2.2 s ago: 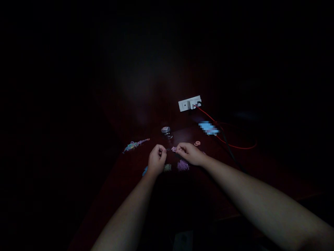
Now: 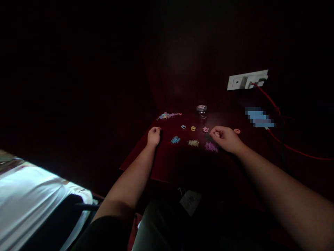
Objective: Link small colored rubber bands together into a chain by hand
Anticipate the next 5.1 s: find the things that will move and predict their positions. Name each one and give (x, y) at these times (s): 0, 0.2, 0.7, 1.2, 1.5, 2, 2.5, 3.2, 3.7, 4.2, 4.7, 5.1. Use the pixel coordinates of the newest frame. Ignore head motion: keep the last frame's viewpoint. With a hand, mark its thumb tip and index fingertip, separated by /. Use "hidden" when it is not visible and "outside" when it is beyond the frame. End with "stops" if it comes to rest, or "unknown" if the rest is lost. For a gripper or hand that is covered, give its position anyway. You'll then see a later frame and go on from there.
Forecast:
dark teal rubber band chain: (209, 138) (205, 138) (209, 133) (214, 129) (212, 131) (207, 132) stops
small dark rubber band: hidden hidden hidden hidden (171, 118) (204, 126) (208, 131) hidden hidden hidden (208, 133) (207, 132)
right hand: (210, 134)/(212, 138) (207, 136)/(209, 139) (211, 130)/(213, 134) (218, 127)/(219, 130) (217, 129)/(219, 132) (209, 133)/(208, 128) (209, 132)/(211, 135) (211, 132)/(213, 137) (212, 137)/(212, 136) (212, 134)/(212, 135) stops

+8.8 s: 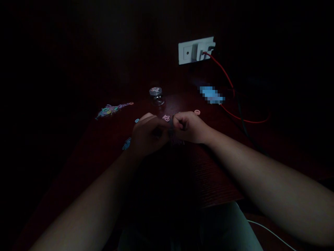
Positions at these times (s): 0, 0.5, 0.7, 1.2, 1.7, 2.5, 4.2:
dark teal rubber band chain: (171, 128) (171, 130) (171, 129) (173, 131) (175, 134) (174, 129) (171, 123)
left hand: (168, 131)/(168, 129) (168, 131)/(167, 129) (167, 131)/(168, 129) (169, 134)/(171, 132) (172, 138)/(175, 133) (161, 127)/(159, 124) (121, 115)/(117, 108)
right hand: (176, 132)/(182, 130) (173, 131)/(179, 131) (173, 130)/(177, 131) (174, 128)/(176, 128) (175, 133)/(176, 132) (178, 135)/(177, 135) (173, 118)/(180, 126)

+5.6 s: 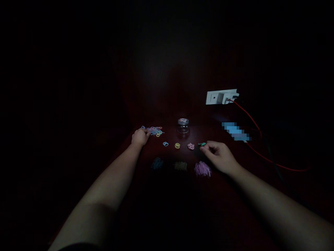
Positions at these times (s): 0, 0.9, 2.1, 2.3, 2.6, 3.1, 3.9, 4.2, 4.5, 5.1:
dark teal rubber band chain: (198, 151) (198, 152) (198, 152) (198, 153) (199, 149) (197, 155) (199, 154) (198, 153) (198, 155) (199, 158)
small blue rubber band: hidden (145, 133) (148, 130) (161, 131) (198, 144) (194, 147) (196, 148) (197, 148) (197, 150) (198, 154)
left hand: (151, 133)/(150, 134) (147, 133)/(145, 131) (149, 131)/(147, 129) (161, 132)/(160, 130) (199, 146)/(196, 142) (194, 147)/(191, 144) (197, 151)/(192, 147) (198, 153)/(193, 147) (198, 153)/(193, 148) (201, 156)/(198, 152)
right hand: (200, 148)/(207, 156) (200, 147)/(206, 156) (200, 147)/(206, 156) (200, 149)/(200, 152) (202, 150)/(196, 145) (200, 151)/(198, 151) (202, 149)/(200, 151) (201, 150)/(199, 151) (200, 153)/(198, 155) (199, 156)/(201, 160)

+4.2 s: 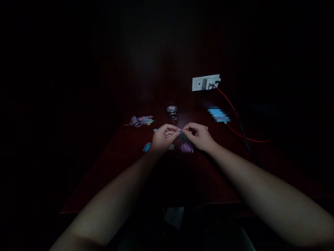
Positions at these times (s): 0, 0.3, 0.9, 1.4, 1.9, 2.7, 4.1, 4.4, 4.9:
right hand: (184, 131)/(183, 133) (182, 134)/(182, 136) (182, 137)/(184, 140) (181, 137)/(181, 135) (182, 134)/(181, 132) (181, 133)/(180, 133) (182, 133)/(182, 134) (185, 131)/(185, 128) (181, 133)/(181, 134)

